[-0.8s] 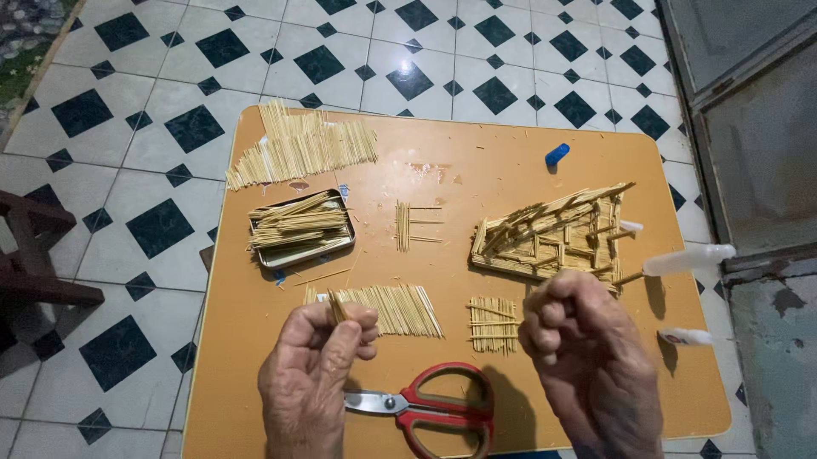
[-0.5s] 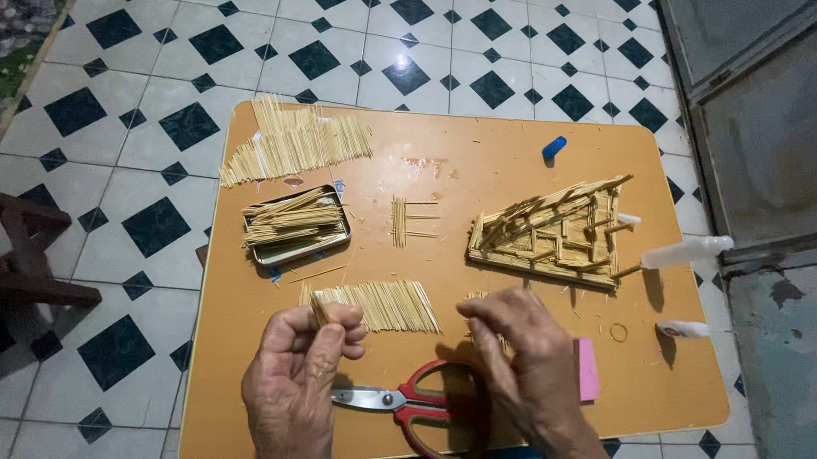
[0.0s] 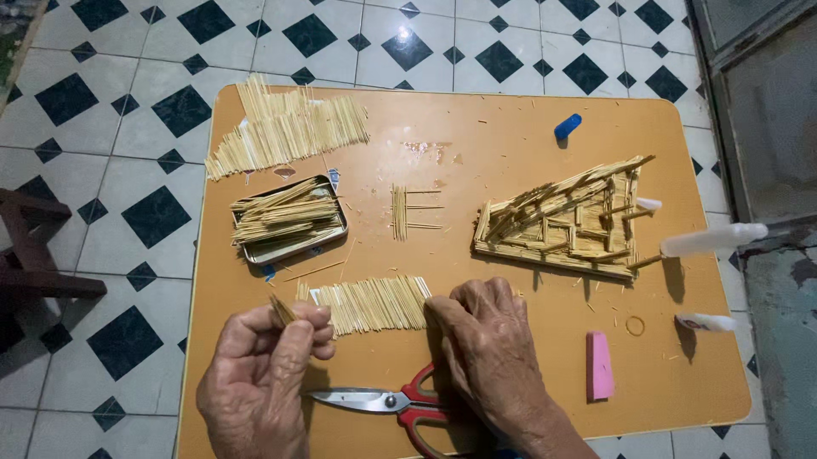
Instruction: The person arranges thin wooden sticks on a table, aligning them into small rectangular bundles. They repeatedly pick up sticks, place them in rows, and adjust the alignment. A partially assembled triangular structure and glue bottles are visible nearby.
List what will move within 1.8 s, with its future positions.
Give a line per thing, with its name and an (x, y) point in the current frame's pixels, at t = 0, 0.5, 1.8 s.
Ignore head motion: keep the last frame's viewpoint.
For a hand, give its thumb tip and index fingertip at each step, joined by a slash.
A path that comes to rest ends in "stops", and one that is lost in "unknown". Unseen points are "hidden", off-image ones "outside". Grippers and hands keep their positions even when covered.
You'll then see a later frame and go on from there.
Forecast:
small bunch of thin wooden sticks: (282, 311) (283, 304) (263, 313)
right hand: (443, 330)/(429, 309) (446, 328)/(429, 310) (390, 342)/(379, 309)

